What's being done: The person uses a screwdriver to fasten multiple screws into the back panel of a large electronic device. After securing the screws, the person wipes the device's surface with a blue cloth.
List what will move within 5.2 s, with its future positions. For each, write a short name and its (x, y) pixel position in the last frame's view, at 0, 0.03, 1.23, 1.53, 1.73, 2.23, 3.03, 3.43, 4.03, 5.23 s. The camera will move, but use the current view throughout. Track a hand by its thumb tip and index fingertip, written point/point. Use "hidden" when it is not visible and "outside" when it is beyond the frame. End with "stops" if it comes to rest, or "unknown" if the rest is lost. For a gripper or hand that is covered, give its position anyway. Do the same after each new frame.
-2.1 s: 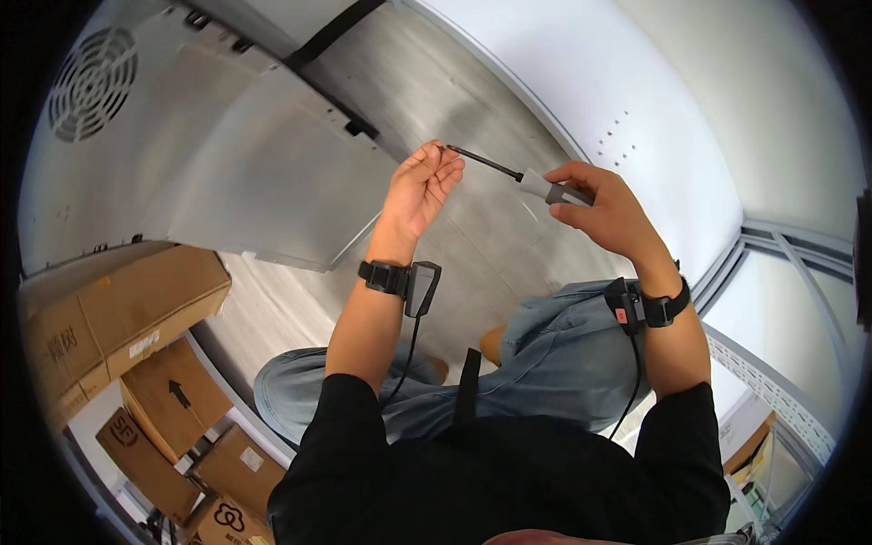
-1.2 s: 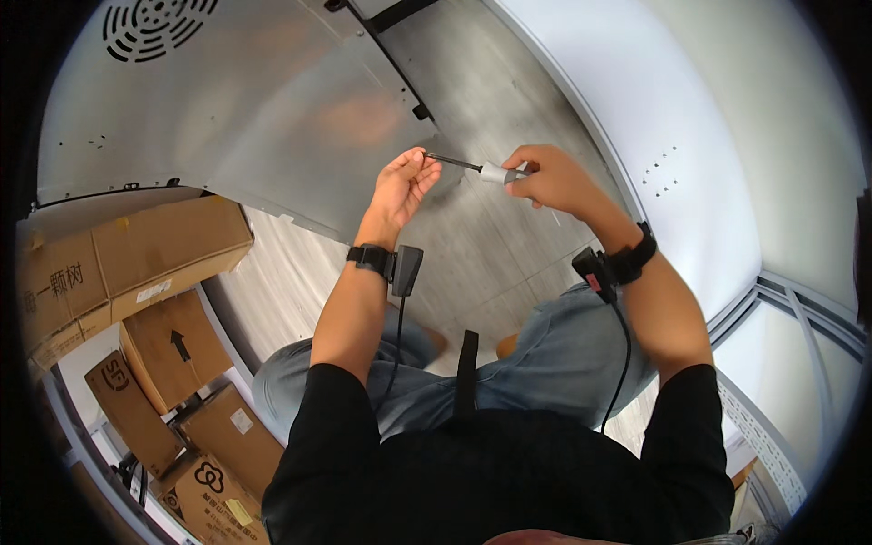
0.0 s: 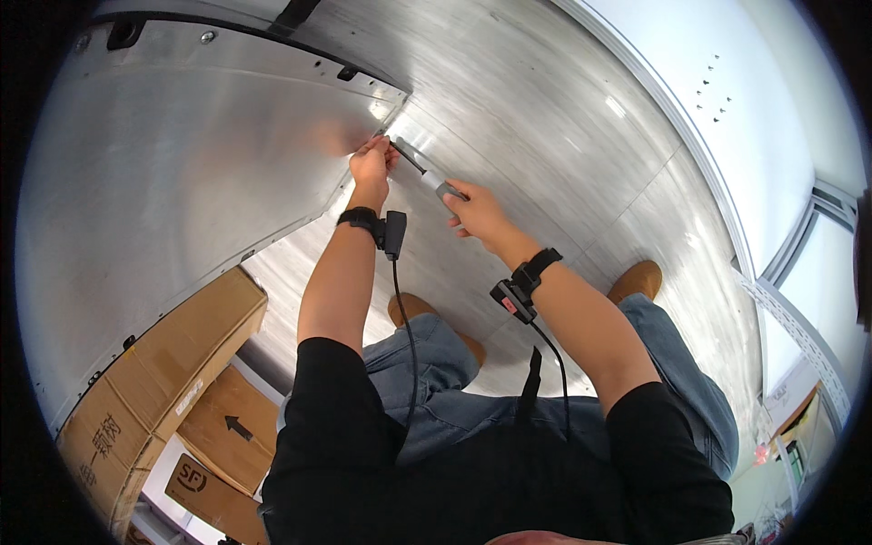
gray-handled screwdriver: (432, 180) (431, 179) (422, 176) (423, 176) (422, 175) (423, 171) stops

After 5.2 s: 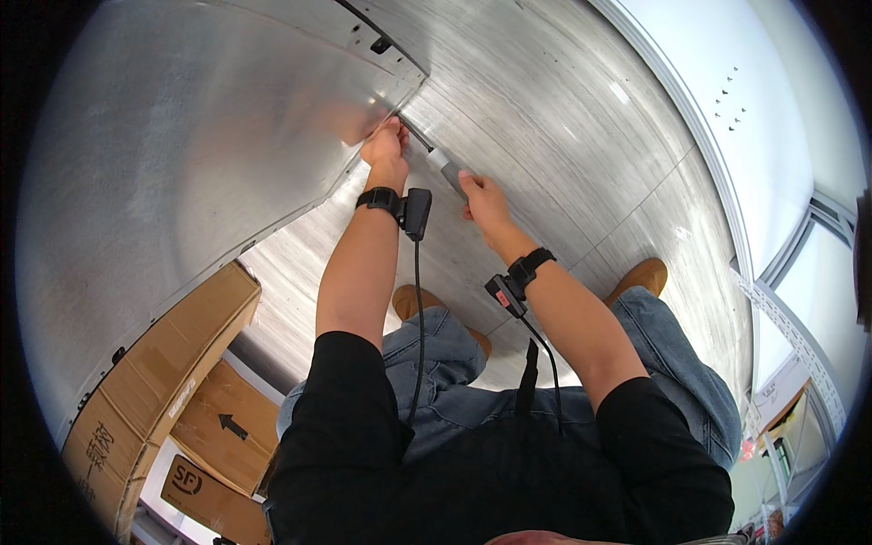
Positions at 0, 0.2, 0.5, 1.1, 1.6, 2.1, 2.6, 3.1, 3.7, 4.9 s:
gray-handled screwdriver: (437, 158) (436, 158) (435, 157) (436, 155) (436, 158) (453, 163) (624, 161) (653, 189) (561, 161) (419, 208)
small dark screw: hidden hidden hidden hidden hidden hidden (706, 108) (704, 92) (532, 87) (365, 160)
left hand: (396, 118)/(398, 117) (395, 119)/(396, 117) (394, 119)/(395, 117) (393, 120)/(395, 118) (394, 118)/(396, 118) (413, 114)/(414, 112) (630, 87)/(627, 84) (698, 107)/(699, 98) (526, 80)/(533, 85) (364, 164)/(370, 161)
right hand: (460, 172)/(465, 184) (463, 172)/(461, 187) (463, 172)/(460, 186) (470, 168)/(461, 189) (458, 173)/(458, 190) (477, 187)/(471, 202) (632, 185)/(618, 178) (656, 213)/(647, 202) (576, 182)/(569, 174) (434, 224)/(442, 217)

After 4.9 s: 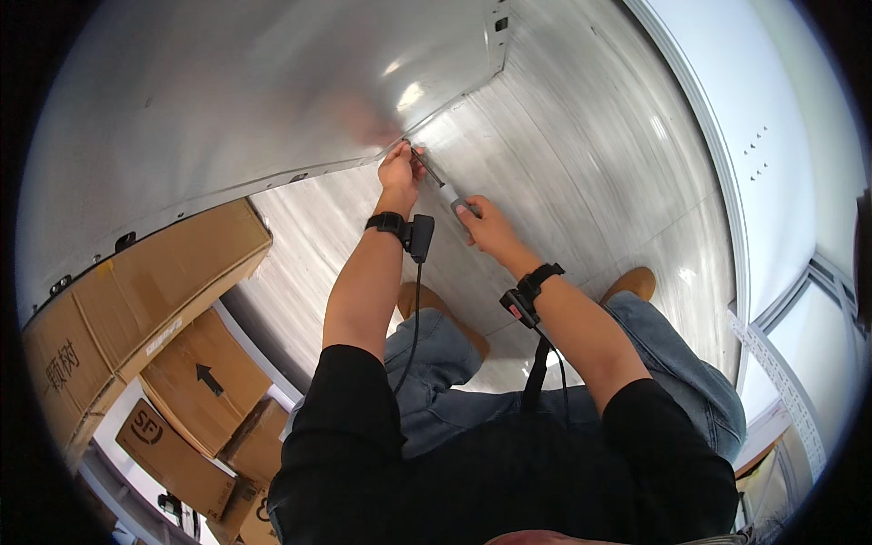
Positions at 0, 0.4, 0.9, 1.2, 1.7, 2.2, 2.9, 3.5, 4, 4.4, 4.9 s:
gray-handled screwdriver: (448, 193) (480, 185) (486, 182) (488, 180) (488, 182) (493, 178) stops
small dark screw: (407, 142) (444, 134) (452, 133) (456, 130) (460, 128) (464, 126) stops
left hand: (406, 146)/(411, 144) (442, 137)/(445, 137) (448, 134)/(454, 134) (452, 133)/(457, 131) (456, 133)/(460, 129) (460, 132)/(464, 128) stops
right hand: (460, 210)/(467, 208) (489, 197)/(489, 200) (496, 195)/(493, 199) (500, 196)/(499, 200) (504, 196)/(496, 205) (509, 193)/(500, 202) (515, 190)/(504, 202) stops

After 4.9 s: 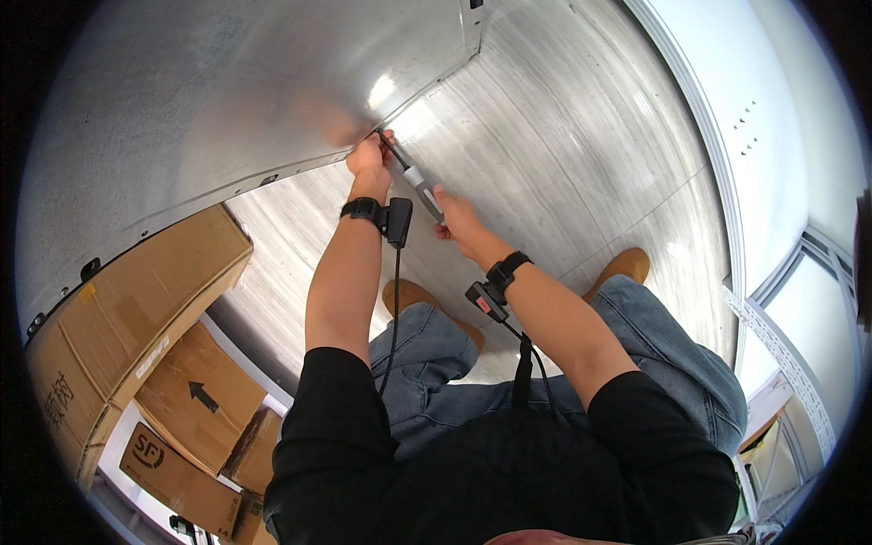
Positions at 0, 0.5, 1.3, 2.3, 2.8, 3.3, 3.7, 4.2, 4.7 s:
gray-handled screwdriver: (413, 177) (413, 174) (419, 177) (802, 154) (774, 224) (781, 209) (772, 161) (708, 93) (821, 109)
small dark screw: hidden hidden hidden hidden (754, 139) (767, 137) (722, 79) (573, 44) outside
left hand: (375, 135)/(381, 130) (376, 136)/(382, 131) (375, 134)/(380, 132) (729, 76)/(727, 73) (753, 138)/(752, 129) (764, 128)/(761, 131) (714, 71)/(717, 79) (563, 44)/(573, 46) outside
right hand: (432, 190)/(434, 204) (439, 185)/(433, 204) (436, 192)/(439, 200) (830, 168)/(812, 176) (781, 247)/(773, 237) (789, 232)/(781, 220) (792, 184)/(778, 170) (754, 110)/(728, 102) unknown

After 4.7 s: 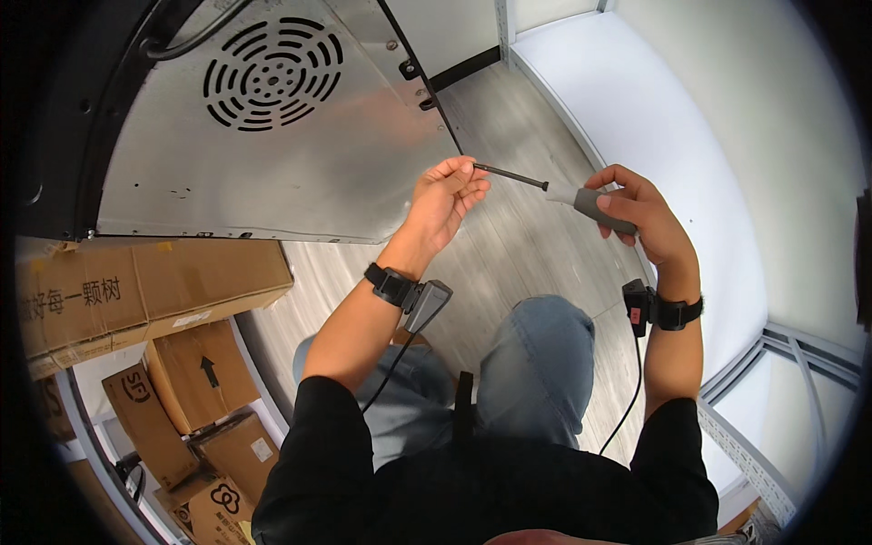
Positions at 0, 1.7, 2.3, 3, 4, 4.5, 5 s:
gray-handled screwdriver: (561, 192) (490, 219) stops
small dark screw: (473, 163) (456, 160) stops
left hand: (465, 163)/(473, 163) (452, 162)/(457, 164) stops
right hand: (595, 197)/(588, 193) (498, 240)/(503, 240) (498, 242)/(502, 242) (502, 238)/(505, 241) (508, 231)/(502, 241) (516, 226)/(506, 236) (513, 227)/(497, 239)

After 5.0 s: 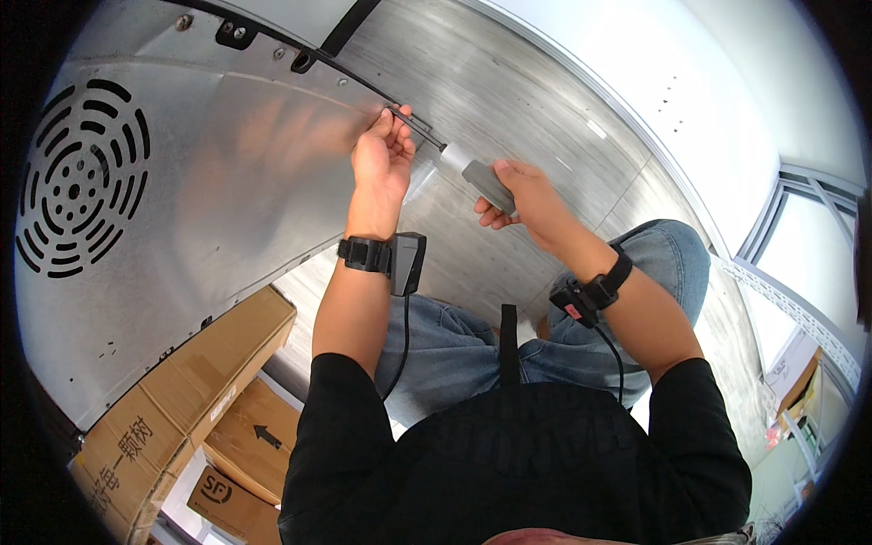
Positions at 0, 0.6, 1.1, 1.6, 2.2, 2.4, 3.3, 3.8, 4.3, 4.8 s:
gray-handled screwdriver: (455, 157) (453, 160) (458, 165) (463, 165) (729, 134) (738, 157) (706, 174) (625, 146) (561, 128) (489, 171)
small dark screw: hidden hidden hidden hidden hidden hidden (671, 105) (546, 112) (489, 134) (434, 127)
left hand: (386, 112)/(392, 109) (385, 112)/(394, 109) (385, 111)/(393, 108) (391, 116)/(396, 111) (623, 102)/(622, 98) (665, 131)/(661, 123) (668, 107)/(664, 108) (539, 111)/(544, 112) (482, 134)/(491, 133) (427, 128)/(435, 125)
right hand: (495, 158)/(482, 178) (482, 177)/(483, 182) (488, 183)/(491, 187) (494, 180)/(493, 185) (762, 162)/(746, 161) (758, 184)/(746, 185) (719, 192)/(710, 188) (652, 155)/(643, 151) (584, 121)/(588, 117) (502, 187)/(506, 184)

